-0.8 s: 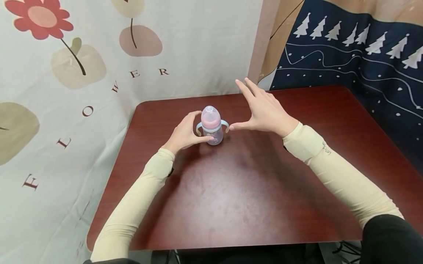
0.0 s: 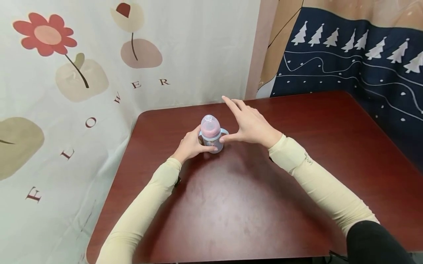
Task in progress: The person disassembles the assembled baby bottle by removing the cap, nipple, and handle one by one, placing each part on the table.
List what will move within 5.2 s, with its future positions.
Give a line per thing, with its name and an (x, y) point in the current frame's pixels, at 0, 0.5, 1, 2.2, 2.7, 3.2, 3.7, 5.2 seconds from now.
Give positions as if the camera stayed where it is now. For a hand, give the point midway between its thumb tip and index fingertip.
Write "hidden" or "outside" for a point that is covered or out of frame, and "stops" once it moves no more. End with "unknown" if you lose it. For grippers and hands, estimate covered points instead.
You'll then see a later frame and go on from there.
clear baby bottle body: (213, 144) (214, 145) (215, 145) (217, 136) (216, 130) (217, 128) (219, 129) (221, 127)
clear dome bottle cap: (210, 123) (210, 124) (211, 125) (233, 123) (238, 115) (239, 110) (240, 109) (273, 94)
pink-collared nipple with straw: (211, 131) (211, 131) (212, 132) (228, 129) (231, 121) (233, 117) (233, 116) (235, 112)
white two-armed bottle handle ring: (212, 138) (212, 139) (213, 139) (222, 134) (223, 127) (225, 123) (227, 123) (229, 120)
left hand: (208, 138) (208, 138) (209, 140) (217, 137) (217, 131) (219, 129) stops
right hand: (216, 119) (213, 121) (219, 118) (226, 123) (232, 117) (234, 110) (236, 109) (270, 92)

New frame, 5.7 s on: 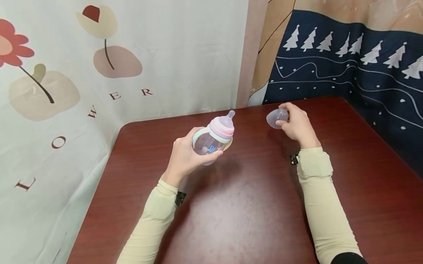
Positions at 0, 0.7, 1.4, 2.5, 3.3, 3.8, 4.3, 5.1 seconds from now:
clear baby bottle body: (208, 144) (206, 144) (209, 146) (217, 153) (216, 157) (216, 156) (214, 154) (215, 152)
clear dome bottle cap: (277, 118) (276, 129) hidden (286, 129) stops
pink-collared nipple with straw: (223, 125) (222, 126) (226, 129) (236, 139) (237, 141) (235, 140) (235, 138) (236, 136)
white two-armed bottle handle ring: (217, 135) (216, 136) (219, 139) (227, 148) (227, 150) (226, 149) (226, 147) (225, 146)
left hand: (208, 143) (206, 142) (210, 145) (219, 153) (218, 158) (218, 156) (217, 152) (216, 151)
right hand: (273, 115) (273, 125) (238, 107) (227, 139) (226, 144) (231, 118) (232, 122) (226, 137)

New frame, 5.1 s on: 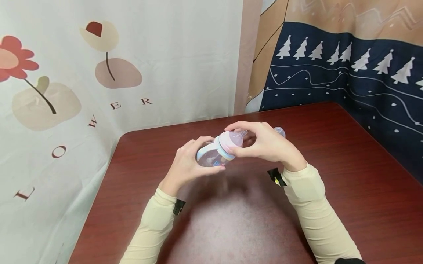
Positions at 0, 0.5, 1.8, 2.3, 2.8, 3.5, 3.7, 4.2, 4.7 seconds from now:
pink-collared nipple with straw: (232, 141) (233, 143) (236, 142) (237, 143) (238, 134) (249, 122) (255, 118) (262, 111) (269, 106)
right hand: (223, 141) (230, 111) (226, 133) (226, 139) (227, 132) (239, 118) (245, 114) (253, 106) (259, 102)

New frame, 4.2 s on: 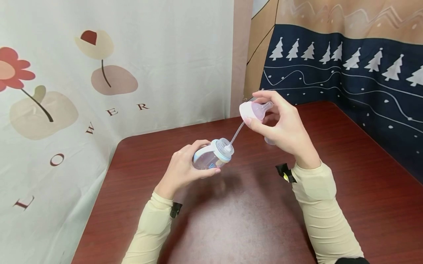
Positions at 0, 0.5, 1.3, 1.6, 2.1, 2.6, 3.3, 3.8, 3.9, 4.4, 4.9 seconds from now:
clear baby bottle body: (211, 155) (210, 156) (211, 155) (211, 155) (210, 154) (211, 154) (211, 154) (210, 154) (209, 154) (207, 153) (204, 149)
pink-collared nipple with straw: (253, 111) (260, 107) (254, 120) (256, 124) (260, 132) (260, 138) (254, 138) (253, 142) stops
white two-armed bottle handle ring: (220, 152) (219, 151) (220, 152) (220, 151) (219, 151) (219, 150) (219, 151) (218, 151) (218, 151) (217, 148) (211, 143)
left hand: (208, 158) (208, 157) (209, 157) (208, 157) (207, 157) (208, 157) (207, 156) (207, 156) (207, 156) (205, 154) (201, 150)
right hand: (245, 108) (251, 103) (247, 115) (248, 120) (249, 128) (250, 134) (247, 131) (247, 134) (246, 135) (245, 129) (219, 150)

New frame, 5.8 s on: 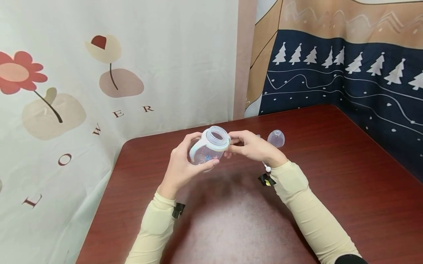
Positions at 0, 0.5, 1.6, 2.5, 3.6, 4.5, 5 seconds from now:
clear baby bottle body: (209, 148) (209, 149) (211, 150) (210, 149) (208, 147) (187, 139) (190, 146)
white two-armed bottle handle ring: (215, 142) (219, 132) (218, 110) (230, 133) (230, 143) (225, 144) (225, 144)
left hand: (205, 149) (204, 148) (207, 151) (206, 150) (203, 148) (182, 138) (184, 146)
right hand: (217, 149) (224, 139) (228, 128) (232, 147) (234, 151) (234, 146) (235, 145)

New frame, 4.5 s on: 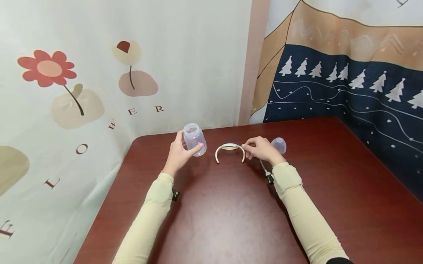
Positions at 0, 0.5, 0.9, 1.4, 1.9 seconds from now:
left hand: (190, 138) (191, 145) (192, 145) (192, 149) (193, 151)
right hand: (237, 149) (238, 148) (237, 145) (240, 141) (243, 136)

